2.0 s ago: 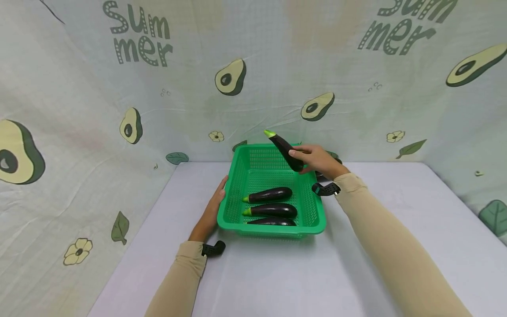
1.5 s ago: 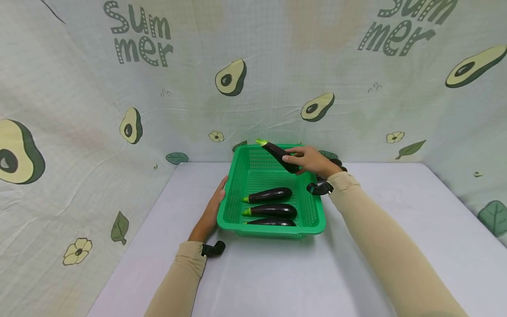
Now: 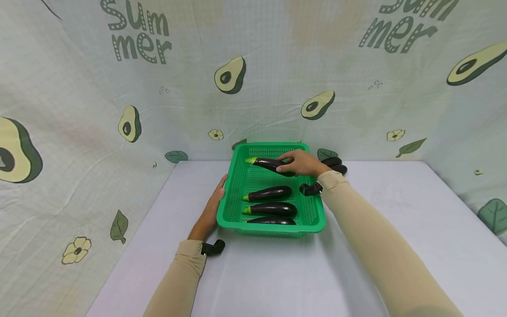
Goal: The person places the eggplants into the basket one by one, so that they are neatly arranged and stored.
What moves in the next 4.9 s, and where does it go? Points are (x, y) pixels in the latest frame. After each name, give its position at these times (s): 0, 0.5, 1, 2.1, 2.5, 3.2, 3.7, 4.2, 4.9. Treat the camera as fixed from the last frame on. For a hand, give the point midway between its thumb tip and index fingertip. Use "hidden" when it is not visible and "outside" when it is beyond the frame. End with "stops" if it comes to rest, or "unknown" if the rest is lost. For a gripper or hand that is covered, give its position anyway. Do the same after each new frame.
dark purple eggplant with green stem: (272, 165) (269, 171) (269, 176) (270, 184) stops
right hand: (278, 165) (277, 171) (278, 174) (278, 179) (278, 173) (299, 147) (324, 146) (341, 157) (346, 169)

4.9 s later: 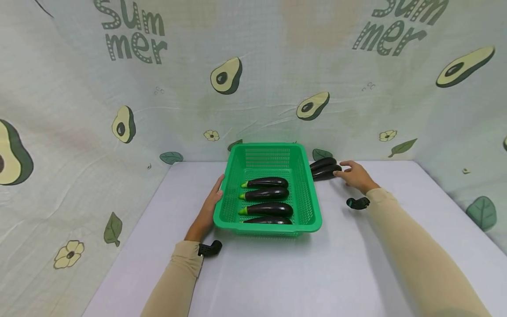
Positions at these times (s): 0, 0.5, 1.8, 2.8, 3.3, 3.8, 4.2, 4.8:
dark purple eggplant with green stem: (326, 173) (327, 171) (327, 172) (326, 172) (326, 170) (330, 167) (333, 164) (334, 164)

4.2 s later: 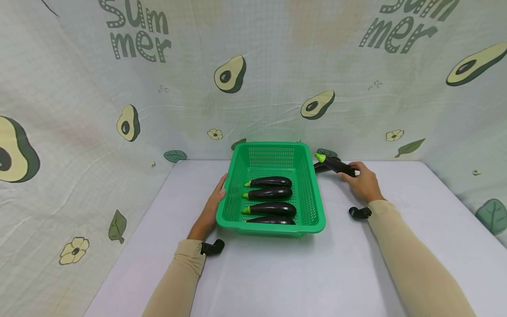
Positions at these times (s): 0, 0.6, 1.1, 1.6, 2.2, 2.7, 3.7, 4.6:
dark purple eggplant with green stem: (337, 165) (339, 164) (344, 162) (345, 163) (349, 161) (347, 161) (340, 161) (334, 158)

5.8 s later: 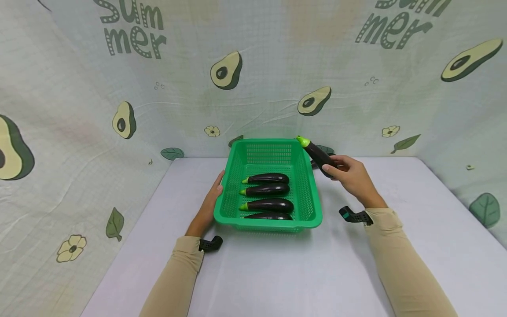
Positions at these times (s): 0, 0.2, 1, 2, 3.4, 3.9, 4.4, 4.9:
dark purple eggplant with green stem: (319, 157) (318, 156) (308, 154) (284, 147) (270, 151) (269, 154) (269, 156) (269, 160)
right hand: (330, 162) (329, 162) (319, 160) (295, 150) (280, 153) (280, 154) (278, 157) (277, 159)

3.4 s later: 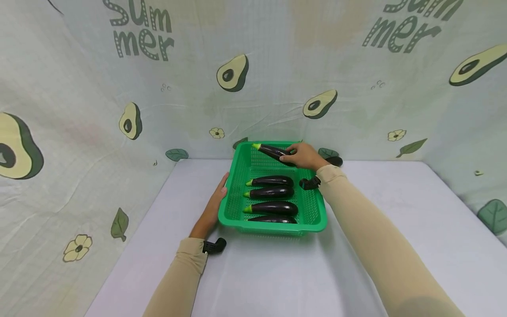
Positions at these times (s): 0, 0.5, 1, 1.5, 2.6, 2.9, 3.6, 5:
dark purple eggplant with green stem: (275, 153) (274, 156) (274, 159) (274, 162) (272, 170) stops
right hand: (285, 155) (285, 156) (283, 159) (282, 162) (298, 139) (310, 137) (329, 149) (336, 159)

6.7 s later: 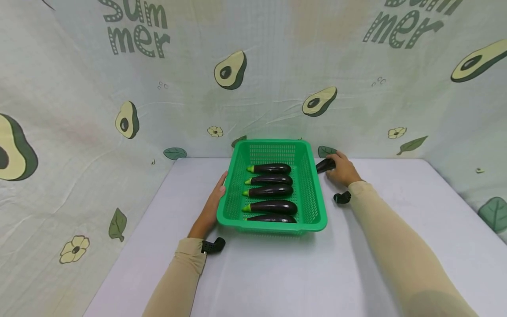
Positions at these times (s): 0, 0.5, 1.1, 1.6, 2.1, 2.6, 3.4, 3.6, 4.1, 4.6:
dark purple eggplant with green stem: (326, 166) (327, 166) (329, 166) (331, 165) (334, 162) (348, 156) (352, 158) (354, 157) (361, 155) (361, 153)
right hand: (331, 164) (334, 165) (334, 165) (336, 164) (341, 162) (350, 154) (357, 158) (358, 156) (363, 155) (362, 154)

